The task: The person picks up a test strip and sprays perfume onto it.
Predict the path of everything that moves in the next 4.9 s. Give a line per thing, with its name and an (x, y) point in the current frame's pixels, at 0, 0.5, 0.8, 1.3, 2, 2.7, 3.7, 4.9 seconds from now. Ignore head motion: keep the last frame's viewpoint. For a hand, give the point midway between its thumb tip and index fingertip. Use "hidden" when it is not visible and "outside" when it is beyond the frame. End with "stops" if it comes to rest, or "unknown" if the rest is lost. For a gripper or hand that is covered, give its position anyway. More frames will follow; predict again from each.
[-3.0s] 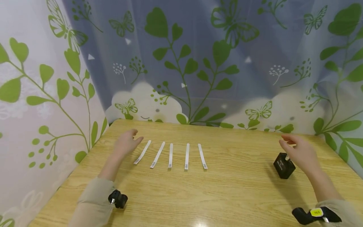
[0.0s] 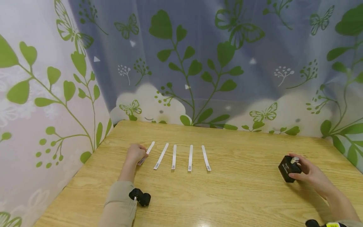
white paper test strip: (147, 153) (148, 152) (149, 152) (150, 152) (149, 152) (147, 151) (162, 144) (183, 147)
black perfume bottle: (290, 169) (290, 169) (290, 169) (290, 169) (291, 169) (295, 163) (292, 161) (269, 159)
left hand: (149, 151) (148, 151) (149, 151) (149, 151) (149, 151) (149, 148) (162, 143) (183, 146)
right hand: (283, 159) (282, 159) (283, 159) (282, 159) (283, 159) (288, 148) (283, 146) (261, 148)

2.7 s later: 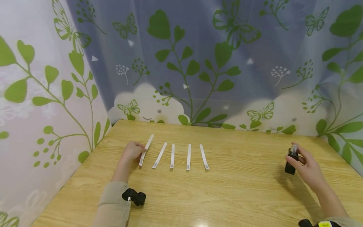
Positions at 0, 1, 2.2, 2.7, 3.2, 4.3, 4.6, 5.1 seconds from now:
white paper test strip: (146, 150) (161, 143) (181, 146) (188, 148) (195, 149) (197, 153) stops
black perfume bottle: (292, 161) (289, 159) (266, 157) (258, 156) (250, 153) (241, 153) stops
left hand: (148, 148) (161, 143) (181, 145) (187, 147) (193, 149) (196, 152) stops
right hand: (284, 146) (279, 144) (258, 147) (250, 146) (241, 143) (230, 145) stops

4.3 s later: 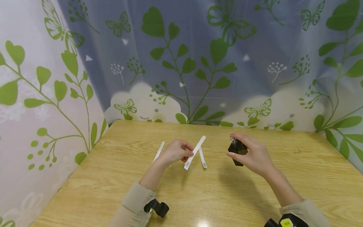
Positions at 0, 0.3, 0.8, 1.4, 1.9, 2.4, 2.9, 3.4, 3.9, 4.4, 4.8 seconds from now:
white paper test strip: (195, 152) (194, 152) (194, 152) (192, 150) (190, 149) (190, 149) (190, 150) (191, 150) (191, 150) (191, 150) (188, 148)
black perfume bottle: (238, 151) (238, 153) (238, 153) (244, 153) (245, 152) (246, 154) (243, 154) (241, 155) (243, 156) (245, 155) (247, 155)
right hand: (227, 143) (227, 144) (228, 144) (233, 144) (236, 142) (235, 144) (233, 145) (231, 146) (232, 146) (234, 145) (236, 144)

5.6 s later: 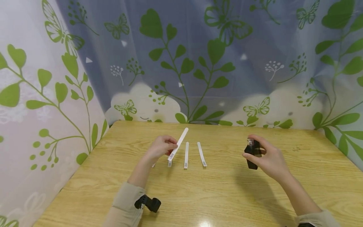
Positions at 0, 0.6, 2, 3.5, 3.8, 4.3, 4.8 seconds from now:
white paper test strip: (178, 144) (163, 142) (136, 148) (137, 151) (136, 152) (134, 156) (134, 156)
left hand: (178, 144) (165, 142) (139, 148) (138, 152) (137, 152) (134, 150) (147, 143)

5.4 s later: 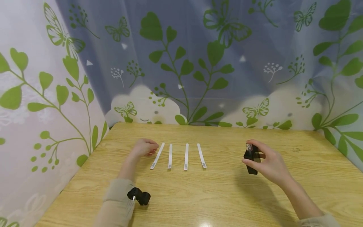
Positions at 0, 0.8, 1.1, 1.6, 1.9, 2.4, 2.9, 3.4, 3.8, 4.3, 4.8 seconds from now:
black perfume bottle: (252, 160) (250, 162) (249, 164) (249, 165) (249, 165) (249, 165) (248, 164) stops
left hand: (160, 144) (160, 149) (160, 150) stops
right hand: (241, 148) (238, 151) (238, 153) (236, 154) stops

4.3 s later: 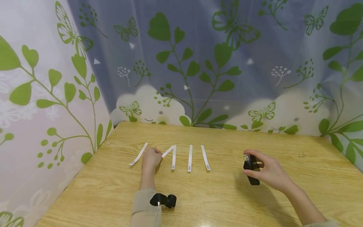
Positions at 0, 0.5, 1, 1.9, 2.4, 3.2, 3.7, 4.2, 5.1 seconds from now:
white paper test strip: (163, 155) (163, 155) (160, 150) (169, 138) (185, 144) (202, 152) stops
black perfume bottle: (251, 170) (251, 169) (251, 169) (252, 167) (251, 163) (247, 154) (248, 152) stops
left hand: (162, 154) (163, 152) (161, 147) (171, 137) (185, 142) (202, 150) (204, 151) stops
right hand: (240, 159) (240, 158) (240, 158) (240, 156) (239, 153) (236, 145) (236, 142) stops

